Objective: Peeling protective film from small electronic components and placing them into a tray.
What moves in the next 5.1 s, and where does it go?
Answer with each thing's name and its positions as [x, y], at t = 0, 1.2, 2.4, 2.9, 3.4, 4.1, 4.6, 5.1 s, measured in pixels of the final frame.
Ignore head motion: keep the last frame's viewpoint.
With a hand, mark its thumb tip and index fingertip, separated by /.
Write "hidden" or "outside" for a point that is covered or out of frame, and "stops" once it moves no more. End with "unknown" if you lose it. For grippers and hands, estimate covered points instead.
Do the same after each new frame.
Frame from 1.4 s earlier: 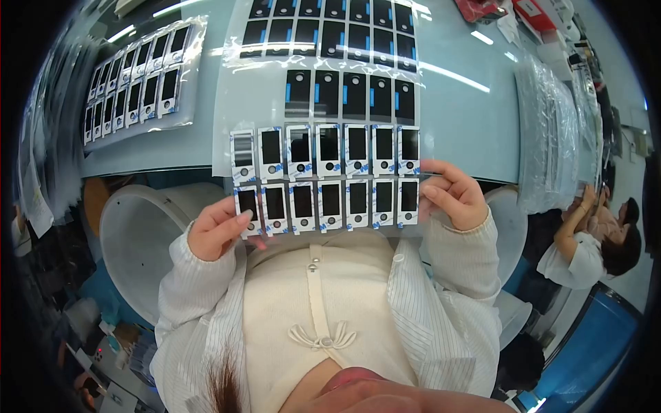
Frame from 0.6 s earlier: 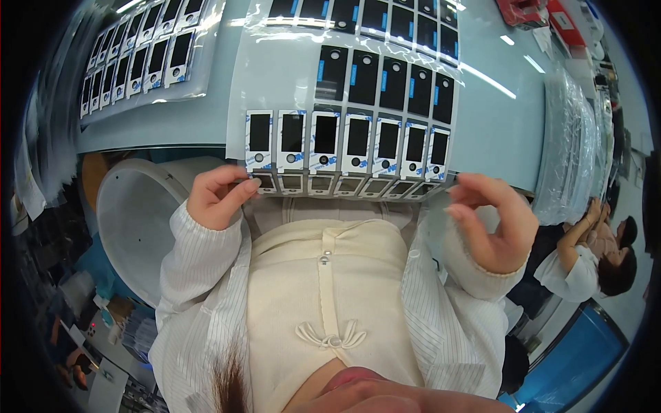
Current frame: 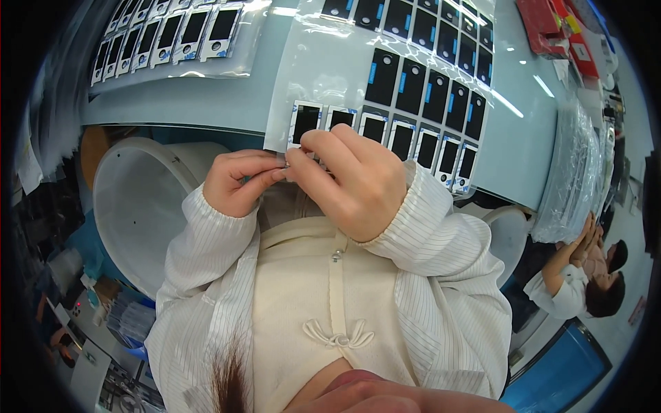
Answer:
clear sheet of fourteen black panels: [390, 150] [390, 152] [388, 150] [376, 178] [383, 167] [383, 178] [380, 178] [380, 183]
bunch of white and blue protective films: [305, 126] [341, 132] [341, 132] [424, 131] [373, 141] [404, 145] [399, 146] [423, 155]
left hand: [278, 174]/[287, 166] [280, 176]/[288, 170] [277, 173]/[284, 165] [277, 175]/[283, 168] [274, 175]/[282, 169] [276, 179]/[284, 174] [276, 178]/[283, 174] [269, 178]/[274, 177]
right hand: [312, 175]/[307, 153] [342, 177]/[341, 159] [346, 175]/[343, 157] [450, 143]/[465, 134] [371, 182]/[371, 167] [406, 180]/[410, 175] [395, 176]/[406, 170] [417, 191]/[427, 185]

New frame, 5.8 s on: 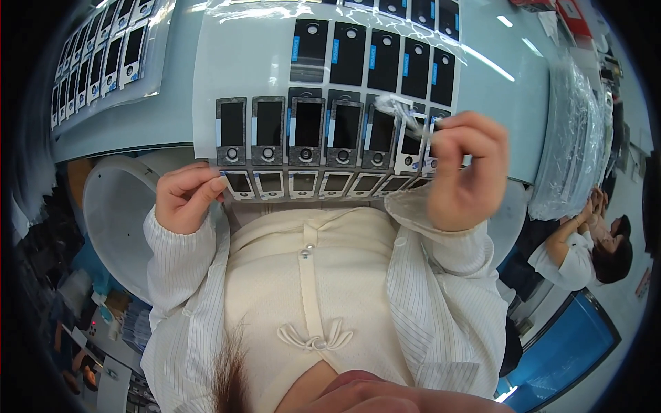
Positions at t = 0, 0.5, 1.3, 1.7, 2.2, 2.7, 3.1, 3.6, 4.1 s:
clear sheet of fourteen black panels: [339, 169] [339, 170] [345, 169] [338, 170] [331, 168] [322, 165] [320, 165] [339, 165] [356, 102]
bunch of white and blue protective films: [406, 118] [414, 138] [421, 136] [419, 137] [418, 131] [439, 140] [436, 141] [524, 142] [521, 164]
left hand: [220, 184]/[227, 178] [217, 190]/[223, 186] [224, 185]/[229, 182] [219, 176]/[218, 171] [217, 177]/[216, 173] [213, 178]/[213, 178] [212, 178]/[213, 180] [199, 201]/[209, 186] [219, 136]/[223, 104]
right hand: [433, 139]/[441, 138] [401, 179]/[412, 170] [406, 174]/[414, 166] [404, 178]/[412, 166] [425, 163]/[435, 157] [428, 174]/[440, 167] [429, 176]/[437, 167] [546, 163]/[539, 154] [542, 184]/[536, 180]

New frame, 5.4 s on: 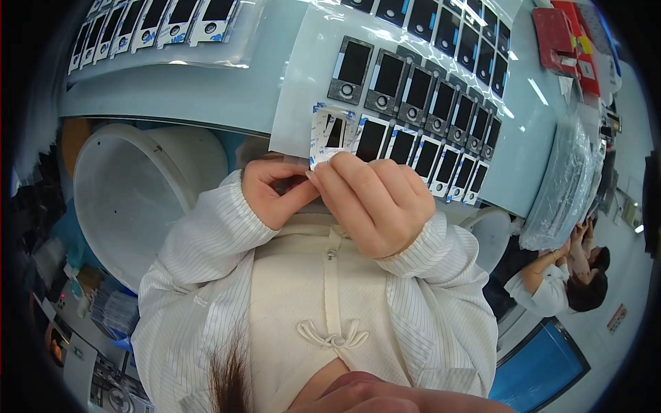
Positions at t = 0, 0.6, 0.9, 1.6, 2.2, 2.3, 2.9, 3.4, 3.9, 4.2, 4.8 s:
clear sheet of fourteen black panels: [408, 126] [410, 126] [412, 125] [417, 130] [410, 129] [408, 127] [401, 126] [397, 125] [395, 125] [394, 122] [390, 123]
bunch of white and blue protective films: [332, 132] [369, 140] [368, 140] [395, 154] [452, 146] [444, 153] [410, 156] [439, 165] [431, 163] [471, 165] [452, 169]
left hand: [318, 188]/[321, 179] [329, 189]/[335, 176] [328, 185]/[332, 173] [352, 192]/[357, 178] [350, 194]/[352, 177] [355, 202]/[355, 181] unknown
right hand: [341, 185]/[334, 168] [366, 189]/[366, 176] [368, 184]/[367, 173] [388, 197]/[395, 185] [436, 188]/[454, 184] [438, 194]/[456, 190] [410, 205]/[412, 187] [437, 208]/[451, 201] [424, 207]/[429, 194] [456, 202]/[470, 199] [439, 205]/[446, 200]

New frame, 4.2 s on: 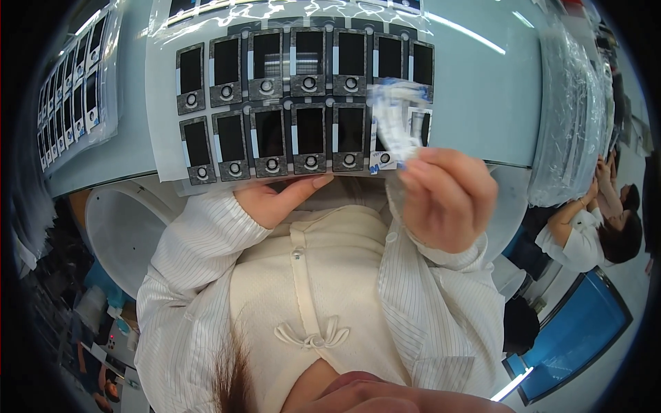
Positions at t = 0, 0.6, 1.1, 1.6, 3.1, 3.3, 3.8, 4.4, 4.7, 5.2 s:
clear sheet of fourteen black panels: [309, 98] [307, 100] [306, 100] [296, 102] [313, 106] [296, 138] [283, 196] [312, 124] [301, 117] [284, 172]
bunch of white and blue protective films: [398, 119] [391, 130] [416, 134] [415, 133] hidden hidden hidden hidden hidden hidden
left hand: [319, 184]/[327, 168] [314, 180]/[325, 160] [312, 183]/[323, 166] [307, 183]/[317, 162] [225, 206]/[243, 202] [246, 231]/[248, 224] [266, 237]/[247, 260] [246, 238]/[252, 235] [225, 228]/[231, 223] [245, 231]/[236, 252]
right hand: [396, 173]/[402, 167] [391, 177]/[386, 171] [414, 174]/[418, 173] [415, 175]/[421, 170] [433, 130]/[424, 108] [285, 148]/[283, 131] [198, 184]/[253, 148] [236, 53]/[339, 116] [390, 11]/[436, 94] [263, 188]/[310, 162]

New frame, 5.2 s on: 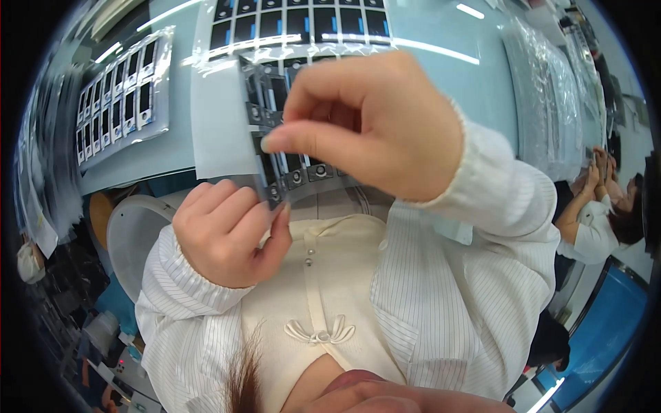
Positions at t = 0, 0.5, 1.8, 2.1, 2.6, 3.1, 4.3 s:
clear sheet of fourteen black panels: [299, 160] [313, 148] hidden hidden outside outside outside
left hand: [268, 208]/[260, 221] [302, 214]/[288, 218] [262, 19]/[272, 7] outside outside outside outside
right hand: [287, 141]/[315, 134] [291, 122]/[327, 113] unknown

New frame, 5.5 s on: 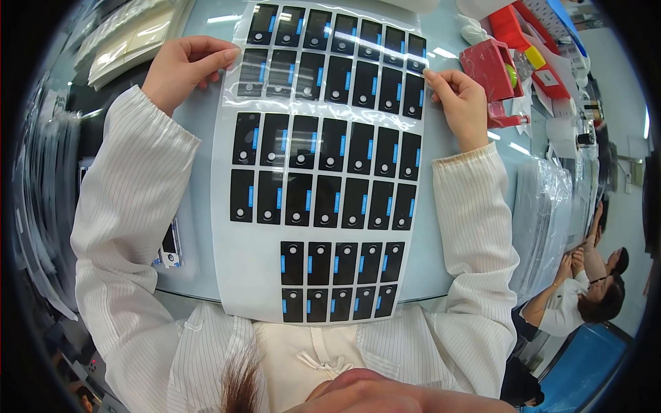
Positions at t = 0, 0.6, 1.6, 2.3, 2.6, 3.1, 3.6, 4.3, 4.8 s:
clear sheet of fourteen black panels: [330, 55] [336, 60] [343, 62] [343, 62] [343, 62] [343, 62] [343, 62] [343, 62] [402, 92]
long white backing sheet with black panels: [323, 193] [323, 193] [323, 193] [323, 193] [323, 193] [323, 193] [323, 193] [323, 193] [310, 190]
small thin blade: hidden hidden hidden hidden hidden hidden [578, 101] [352, 153] [357, 150]
left hand: [230, 55]/[232, 53] [234, 62]/[232, 40] [268, 92]/[294, 61] [270, 100]/[293, 65] [268, 104]/[290, 69] [277, 102]/[297, 68] [286, 93]/[305, 61] [209, 304]/[204, 302] [241, 295]/[255, 292]
right hand: [427, 74]/[430, 84] [427, 79]/[439, 80] [373, 113]/[396, 75] [524, 79]/[527, 89] [523, 82]/[526, 90] [520, 86]/[525, 90] [571, 93]/[569, 99] [355, 154]/[356, 130] [360, 155]/[362, 129]

